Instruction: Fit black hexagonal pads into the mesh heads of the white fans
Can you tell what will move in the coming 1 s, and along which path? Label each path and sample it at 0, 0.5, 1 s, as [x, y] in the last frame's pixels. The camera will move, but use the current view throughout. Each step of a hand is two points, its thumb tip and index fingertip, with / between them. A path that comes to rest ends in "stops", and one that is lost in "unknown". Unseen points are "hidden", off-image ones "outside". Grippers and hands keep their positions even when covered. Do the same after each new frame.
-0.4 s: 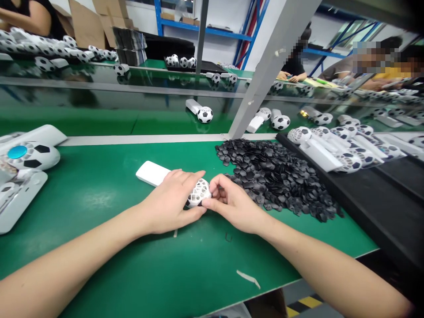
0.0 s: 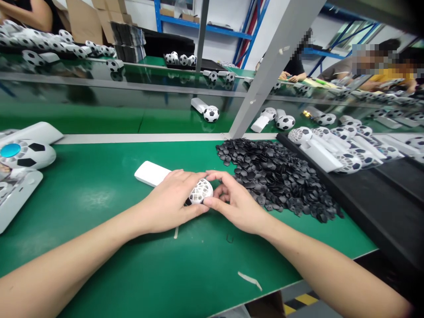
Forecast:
white handheld fan with soccer-ball mesh head: [176, 183] [179, 183] [189, 179]
black hexagonal pad: [203, 203] [201, 207] [193, 204]
left hand: [207, 206]/[211, 180] [208, 214]/[210, 180] [196, 210]/[209, 181]
right hand: [205, 200]/[207, 183] [225, 175]/[226, 177] [224, 177]/[218, 179]

